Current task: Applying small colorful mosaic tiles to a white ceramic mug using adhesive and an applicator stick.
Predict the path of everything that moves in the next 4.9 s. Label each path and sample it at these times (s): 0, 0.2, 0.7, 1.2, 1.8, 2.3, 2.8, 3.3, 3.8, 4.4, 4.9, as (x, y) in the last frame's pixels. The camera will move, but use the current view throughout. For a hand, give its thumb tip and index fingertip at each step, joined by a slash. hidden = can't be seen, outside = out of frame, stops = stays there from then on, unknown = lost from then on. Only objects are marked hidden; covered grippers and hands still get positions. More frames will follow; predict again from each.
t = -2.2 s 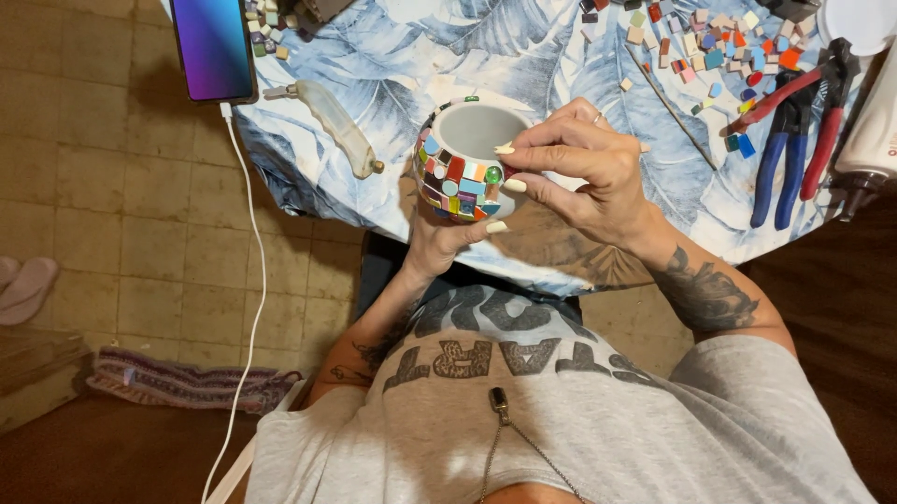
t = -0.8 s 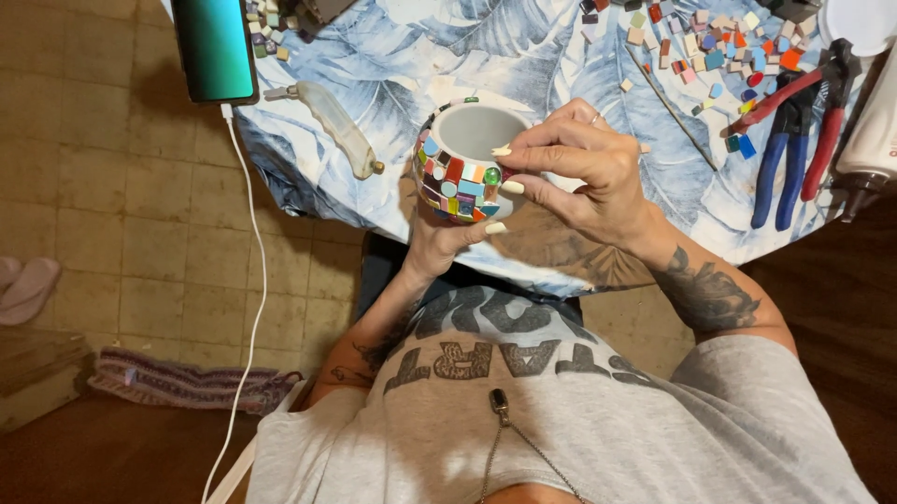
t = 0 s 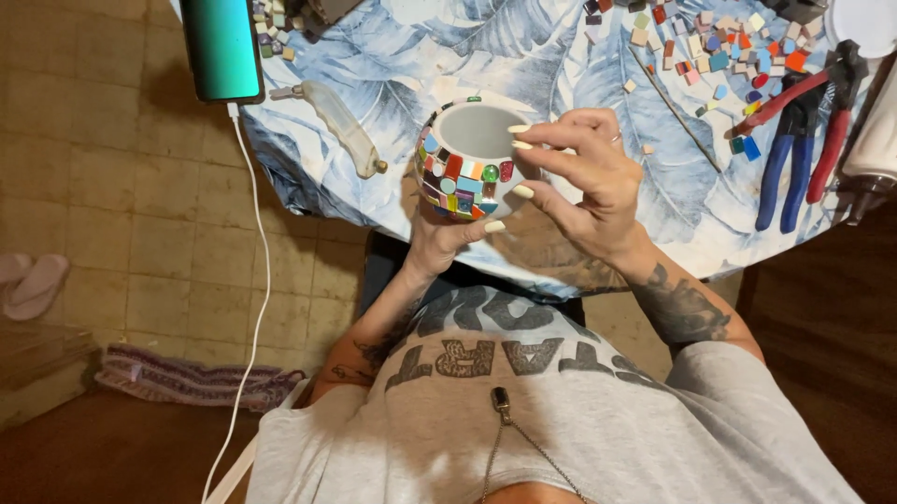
thin applicator stick: (677, 112) (677, 112) (677, 112) (677, 112) (677, 112) (677, 112) (675, 117) (646, 197) (643, 193) (643, 184) (785, 92)
left hand: (500, 223)/(485, 174) (501, 224)/(484, 176) (505, 232)/(489, 183) (502, 228)/(487, 175) (506, 224)/(487, 178) (482, 216)/(472, 185) (497, 218)/(482, 162) (500, 225)/(487, 184) (498, 227)/(487, 186) (501, 227)/(487, 175) (491, 223)/(482, 167)
right hand: (515, 184)/(520, 153) (506, 178)/(508, 155) (505, 177)/(506, 158) (508, 184)/(510, 152) (635, 171)/(629, 188) (799, 175)/(819, 156) (705, 167)/(723, 168) (593, 196)/(605, 188) (544, 188)/(549, 182) (548, 170)/(551, 167) (761, 112)/(752, 137)

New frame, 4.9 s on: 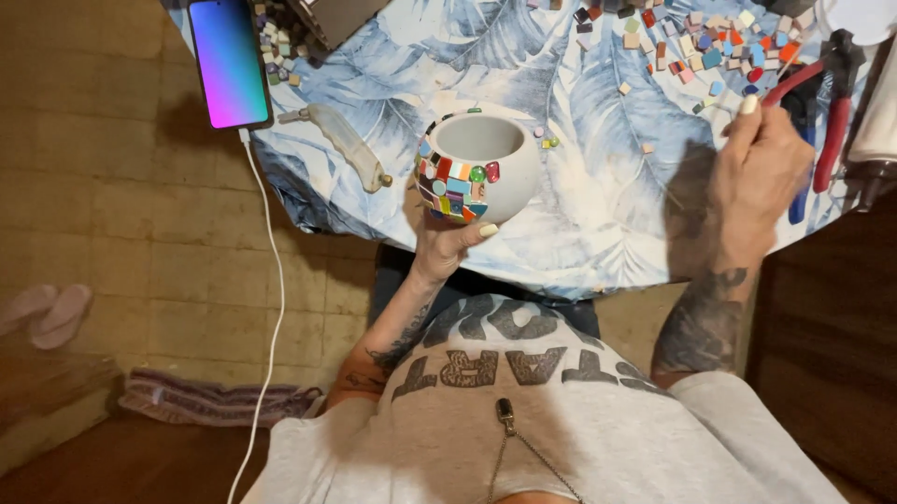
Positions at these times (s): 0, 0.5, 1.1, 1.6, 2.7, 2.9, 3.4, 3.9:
thin applicator stick: (775, 81) (739, 94) stops
left hand: (492, 226)/(480, 173) (503, 229)/(485, 190) (501, 232)/(484, 184) (502, 232)/(482, 174) (506, 239)/(487, 181) (500, 233)/(481, 176) (508, 242)/(486, 182) (505, 233)/(483, 178)
right hand: (752, 102)/(747, 127) (504, 187)/(501, 142) (495, 186)/(497, 163) (500, 182)/(499, 168) (509, 195)/(508, 162) (510, 186)/(509, 165) (515, 190)/(512, 162) (530, 186)/(527, 192)

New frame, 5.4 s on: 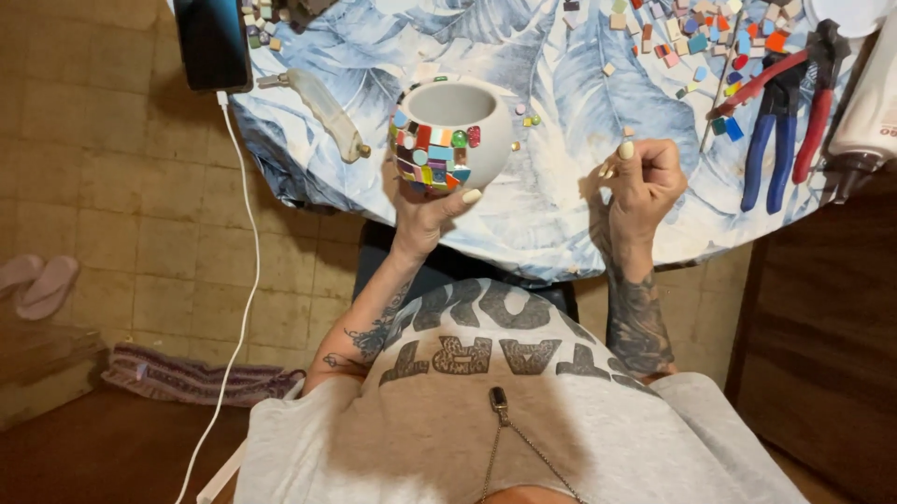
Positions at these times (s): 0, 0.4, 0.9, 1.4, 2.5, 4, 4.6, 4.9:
mosaic-tiled ceramic pot: (451, 136) (446, 131) (452, 129) (454, 121) (424, 102) (490, 162) (452, 124) (437, 107)
left hand: (487, 191)/(459, 150) (484, 178)/(451, 137) (480, 177)/(447, 129) (481, 176)/(423, 105) (461, 174)/(454, 143) (504, 222)/(433, 204) (492, 168)/(377, 135) (481, 160)/(369, 123)
right hand: (630, 138)/(625, 164) (647, 144)/(614, 190) (650, 138)/(629, 130) (714, 262)/(610, 143) (628, 312)/(588, 310) (560, 104)/(466, 93) (566, 92)/(476, 72) (575, 103)/(488, 80)

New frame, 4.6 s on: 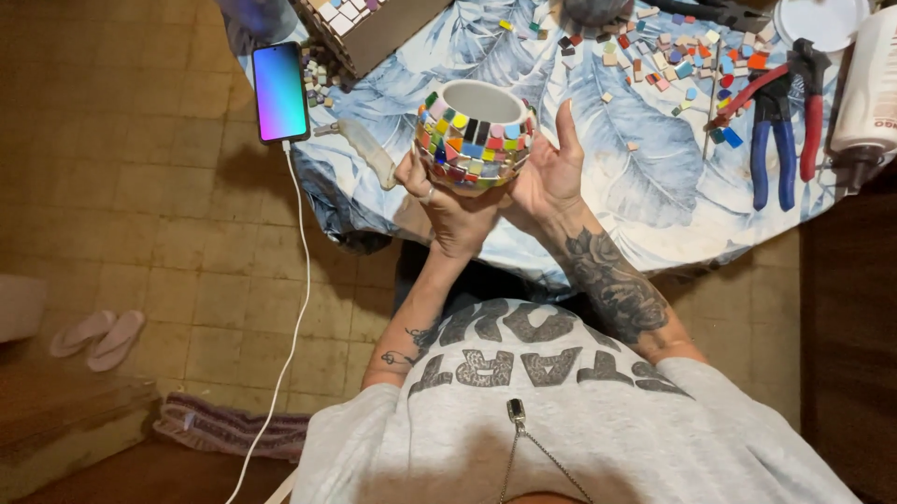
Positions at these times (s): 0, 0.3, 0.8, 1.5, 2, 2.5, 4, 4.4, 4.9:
mosaic-tiled ceramic pot: (475, 134) (462, 127) (458, 119) (365, 131) (411, 120) (441, 109) (457, 113) stops
small cluster of yellow and green tiles: hidden hidden hidden (542, 133) hidden hidden hidden (570, 83) (570, 83)
left hand: (511, 171)/(416, 146) (502, 169)/(408, 144) (499, 155)/(406, 136) (419, 166)/(330, 152) (463, 168)/(387, 134) (478, 149)/(400, 122) (480, 155)/(445, 111) (479, 157)/(429, 111) (478, 156)/(435, 111)
right hand: (567, 101)/(493, 95) (575, 107)/(502, 98) (563, 115)/(498, 103) (499, 178)/(487, 163) (497, 187)/(510, 121) (520, 132)/(526, 67) (566, 94)/(560, 80) (627, 69)/(617, 45) (573, 55)/(589, 54)

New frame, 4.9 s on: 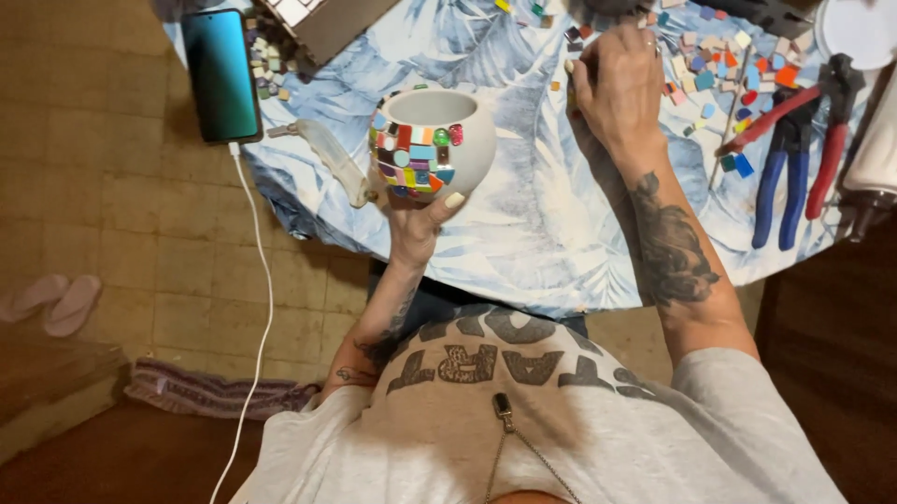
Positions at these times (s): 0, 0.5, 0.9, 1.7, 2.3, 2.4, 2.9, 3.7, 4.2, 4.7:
pale lilac rectangular tile: hidden (490, 157) (469, 163) (456, 158) (457, 159) (458, 160) (455, 161) (456, 162) (560, 107) hidden
left hand: (457, 195)/(407, 133) (459, 195)/(421, 132) (458, 195)/(423, 135) (457, 198)/(423, 137) (455, 200)/(423, 138) (457, 199)/(426, 139) (460, 199)/(427, 138) (459, 200)/(423, 139) (459, 201)/(429, 144) (464, 211)/(451, 155)
right hand: (576, 60)/(595, 61) (488, 165)/(491, 134) (474, 170)/(479, 145) (470, 160)/(466, 142) (470, 164)/(475, 138) (468, 165)/(477, 141) (469, 163)/(471, 151) (470, 167)/(469, 147) (558, 124)/(556, 94) (485, 198)/(468, 136)

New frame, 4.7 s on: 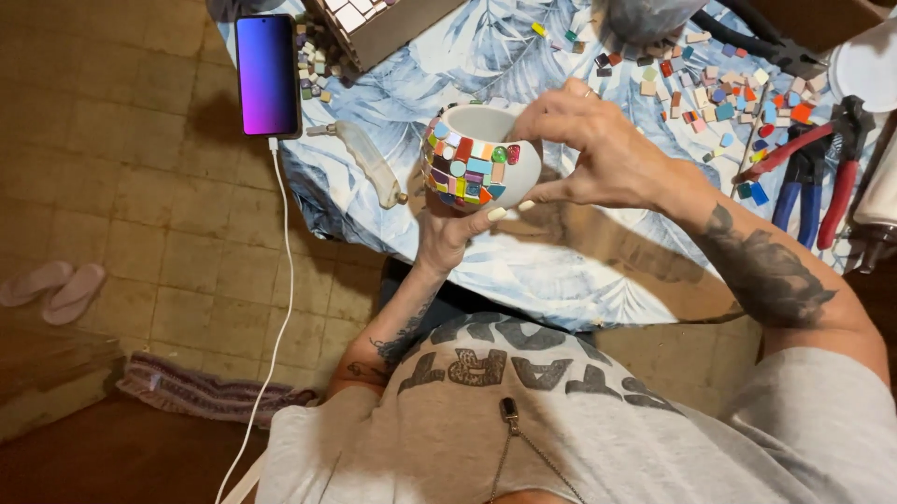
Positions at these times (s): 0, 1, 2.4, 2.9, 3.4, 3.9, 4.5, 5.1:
mosaic-tiled ceramic pot: (482, 158) (488, 64) (526, 144) (536, 165) (511, 191) (490, 212) (483, 200) (484, 195)
left hand: (499, 214)/(488, 162) (534, 288)/(544, 237) (540, 279)/(540, 227) (538, 248)/(523, 183) (512, 268)/(500, 233) (507, 265)/(495, 256) (510, 252)/(496, 241) (507, 251)/(493, 232)
right hand: (522, 202)/(512, 142) (504, 102)/(510, 84) (559, 189)/(560, 165) (567, 227)/(574, 177) (555, 236)/(552, 215) (564, 258)/(562, 194) (493, 246)/(496, 219) (489, 232)/(491, 214)

